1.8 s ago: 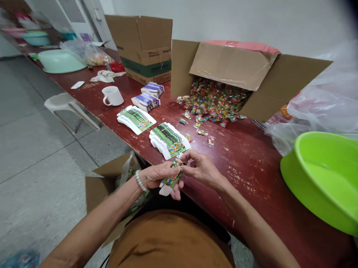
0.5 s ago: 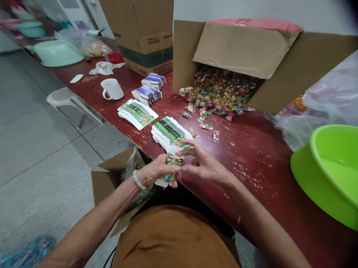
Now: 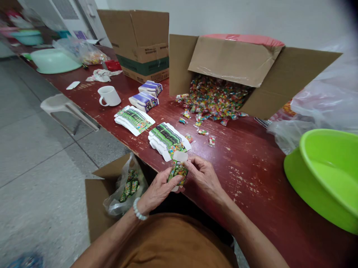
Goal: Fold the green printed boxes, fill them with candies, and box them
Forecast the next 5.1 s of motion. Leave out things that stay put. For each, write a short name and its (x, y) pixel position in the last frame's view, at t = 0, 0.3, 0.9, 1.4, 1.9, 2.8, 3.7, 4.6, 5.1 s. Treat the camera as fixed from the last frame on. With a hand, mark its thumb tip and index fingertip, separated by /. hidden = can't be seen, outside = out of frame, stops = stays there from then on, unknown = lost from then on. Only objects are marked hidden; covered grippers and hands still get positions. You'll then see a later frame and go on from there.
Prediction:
green printed candy box: (178, 172) (180, 169) (178, 170) (182, 173) (179, 185) (181, 184) (182, 186) (151, 203) (174, 182)
red wrapped candy: (212, 140) (212, 140) (212, 140) (212, 140) (212, 140) (212, 140) (212, 140) (206, 148) (176, 169)
left hand: (184, 175)/(186, 172) (184, 172)/(185, 170) (181, 166)/(185, 169) (184, 169)/(180, 158) (183, 169)/(178, 162) (183, 166)/(188, 161) (185, 166)/(192, 165) (158, 206)/(161, 201) (181, 185)/(183, 170)
right hand: (185, 161)/(184, 167) (188, 163)/(188, 169) (188, 165)/(190, 160) (190, 165)/(188, 156) (184, 166)/(185, 165) (187, 170)/(188, 174) (190, 176)/(190, 179) (205, 140)/(208, 139) (182, 166)/(181, 168)

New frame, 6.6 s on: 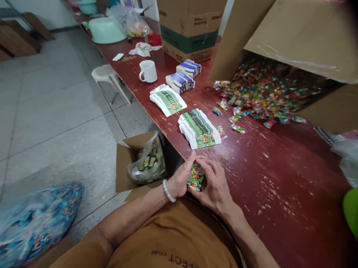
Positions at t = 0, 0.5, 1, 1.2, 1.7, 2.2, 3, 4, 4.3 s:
green printed candy box: hidden (204, 140) (206, 138) (211, 142) (210, 166) (207, 175) (215, 168) (212, 171) (210, 168)
left hand: (198, 151)/(209, 158) (171, 144)/(169, 137) (199, 146)/(197, 131) (207, 144)/(200, 129) (214, 173)/(227, 171) (225, 173)/(232, 169) (231, 175)/(226, 179) (217, 159)/(214, 158) (219, 154)/(213, 146)
right hand: (190, 181)/(195, 159) (212, 146)/(220, 136) (219, 137)/(222, 138) (229, 138)/(226, 139) (220, 157)/(218, 139) (209, 166)/(212, 163) (234, 166)/(237, 152) (224, 159)/(224, 156) (223, 156)/(221, 158)

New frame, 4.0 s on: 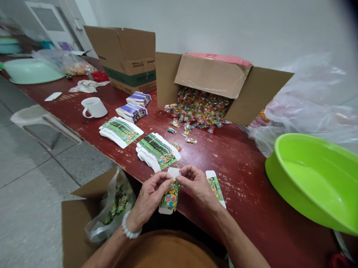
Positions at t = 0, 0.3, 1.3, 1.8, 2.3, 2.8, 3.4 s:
green printed candy box: (170, 195) (168, 193) (165, 195) (153, 224) (159, 196) (157, 195) (160, 200)
orange wrapped candy: (177, 147) (177, 147) (177, 147) (178, 147) (169, 180) (161, 181) hidden
left hand: (171, 182)/(171, 181) (170, 177)/(169, 169) (165, 174)/(174, 171) (152, 227)/(153, 214) (165, 199)/(167, 189) (154, 176)/(167, 184) (162, 181)/(168, 185)
right hand: (176, 179)/(179, 175) (177, 176)/(175, 179) (169, 186)/(166, 185) (178, 148)/(180, 149) (173, 176)/(169, 174) (169, 174)/(172, 171) (162, 184)/(162, 182)

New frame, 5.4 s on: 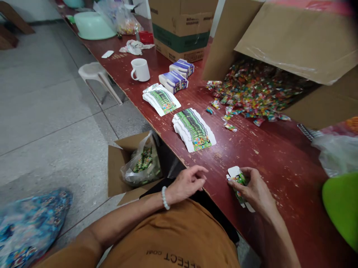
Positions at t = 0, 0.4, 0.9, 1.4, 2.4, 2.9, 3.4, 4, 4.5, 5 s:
green printed candy box: (241, 188) (211, 173) (210, 178) (216, 178) (211, 175) (209, 177) (200, 174) (201, 174) (202, 183) (175, 170)
yellow-green wrapped candy: (230, 127) (230, 127) (230, 127) (230, 127) (230, 127) (230, 127) (230, 127) (230, 127) (230, 124) (221, 131)
left hand: (204, 178)/(206, 171) (220, 183)/(222, 183) (209, 186)/(216, 190) (221, 191)/(221, 191) (208, 164)/(206, 158) (208, 168)/(203, 162) (196, 151)/(206, 158) (198, 153)/(207, 159) (199, 174)/(201, 171) (174, 173)/(177, 169)
right hand: (229, 176)/(238, 170) (222, 165)/(226, 156) (218, 168)/(218, 154) (222, 176)/(229, 151) (215, 160)/(215, 163) (211, 162)/(212, 161) (208, 162)/(203, 165) (205, 159)/(200, 162) (231, 128)/(227, 128) (226, 127)/(226, 131)

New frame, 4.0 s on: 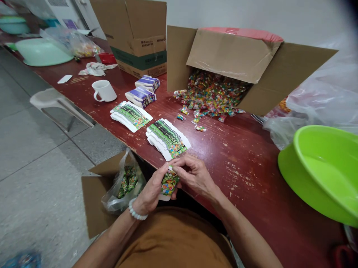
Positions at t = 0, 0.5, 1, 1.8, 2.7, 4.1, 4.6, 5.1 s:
green printed candy box: (169, 184) (173, 193) (146, 190) (166, 176) (166, 180) (165, 183) (160, 180) hidden
yellow-green wrapped candy: (200, 128) (200, 125) (193, 132) (171, 160) (168, 169) hidden hidden hidden
left hand: (169, 163)/(181, 166) (174, 182)/(178, 178) (151, 189)/(155, 183) (173, 179)/(173, 164) (165, 160)/(174, 161) (163, 158)/(178, 159) (164, 160)/(170, 156) (126, 166)/(126, 163)
right hand: (174, 167)/(172, 171) (198, 132)/(196, 131) (194, 132)/(195, 134) (172, 163)/(166, 159) (173, 159)/(173, 156) (167, 170)/(169, 171) (161, 200)/(162, 164) (172, 155)/(180, 140)

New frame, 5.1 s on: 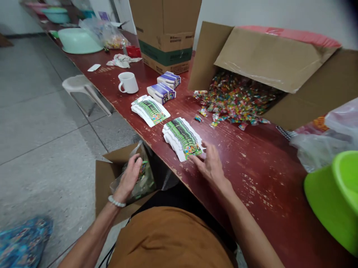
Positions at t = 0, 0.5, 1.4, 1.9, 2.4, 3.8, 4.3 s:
green printed candy box: (193, 150) (192, 150) (194, 183) (192, 175) (195, 175) (184, 178) (172, 193)
left hand: (142, 159)/(142, 156) (173, 159)/(172, 147) (197, 195)/(210, 192) (205, 177)/(202, 177) (196, 172)/(190, 157) (186, 155)/(194, 157) (175, 187)/(173, 185)
right hand: (189, 157)/(198, 142) (198, 150)/(206, 148) (207, 161)/(204, 162) (199, 167)/(196, 162) (201, 163)/(201, 158) (191, 171)/(189, 174) (199, 120)/(195, 116)

